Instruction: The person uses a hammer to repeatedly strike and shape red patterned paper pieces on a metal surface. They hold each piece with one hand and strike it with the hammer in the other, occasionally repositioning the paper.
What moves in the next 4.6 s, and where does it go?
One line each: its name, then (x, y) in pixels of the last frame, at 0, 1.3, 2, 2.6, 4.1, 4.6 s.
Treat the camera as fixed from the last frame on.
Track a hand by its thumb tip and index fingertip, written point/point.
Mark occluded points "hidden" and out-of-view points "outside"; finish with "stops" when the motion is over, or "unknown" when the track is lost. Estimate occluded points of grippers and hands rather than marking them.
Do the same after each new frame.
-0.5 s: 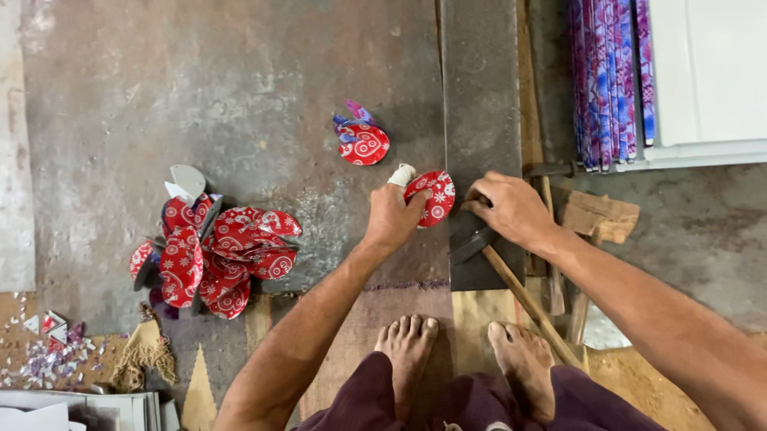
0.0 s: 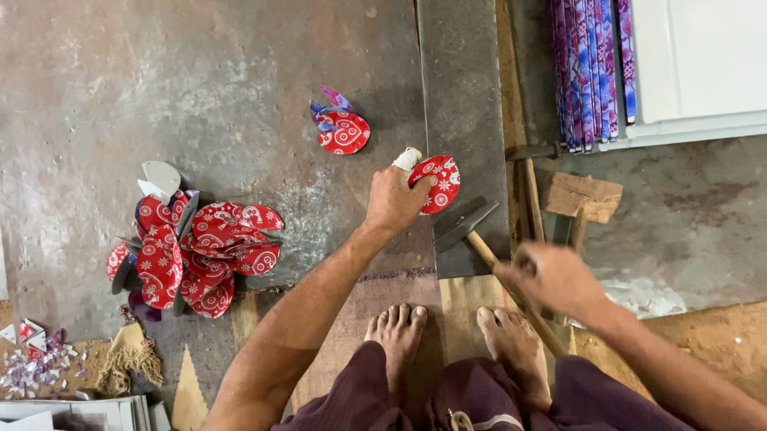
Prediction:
wooden-handled metal hammer: (497, 268) (507, 224) (529, 230) (509, 266) (512, 278) (512, 269)
red floral patterned paper piece: (436, 184) (445, 191) (447, 191) (449, 193) (452, 148) (464, 169)
left hand: (431, 176)/(421, 161) (432, 185)/(438, 166) (434, 185)/(439, 167) (441, 181)/(435, 166) (428, 166)/(417, 166) (442, 179)/(431, 175)
right hand: (501, 270)/(521, 272) (529, 259)/(544, 256) (537, 265)/(541, 274) (524, 296)/(529, 313) (472, 185)/(483, 179) (534, 300)/(556, 302)

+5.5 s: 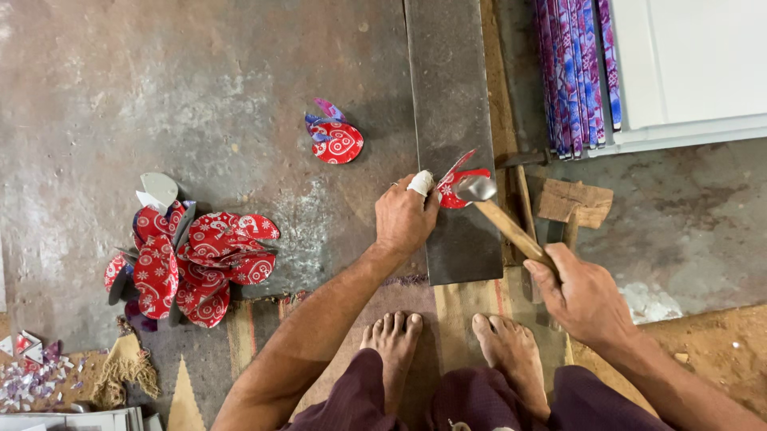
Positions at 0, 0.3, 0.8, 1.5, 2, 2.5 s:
wooden-handled metal hammer: (511, 227) (504, 231) (509, 228) (549, 236) (495, 278) (500, 287)
red floral patterned paper piece: (460, 184) (462, 184) (458, 187) (460, 186) (449, 193) (423, 204)
left hand: (437, 192)/(429, 188) (437, 191)/(429, 187) (438, 192)/(430, 186) (436, 193)/(430, 185) (432, 194)/(421, 174) (415, 187)/(415, 185)
right hand: (531, 268)/(544, 269) (527, 265)/(542, 265) (531, 269)/(545, 270) (552, 268)/(557, 253) (514, 295)/(523, 320) (534, 234)/(529, 234)

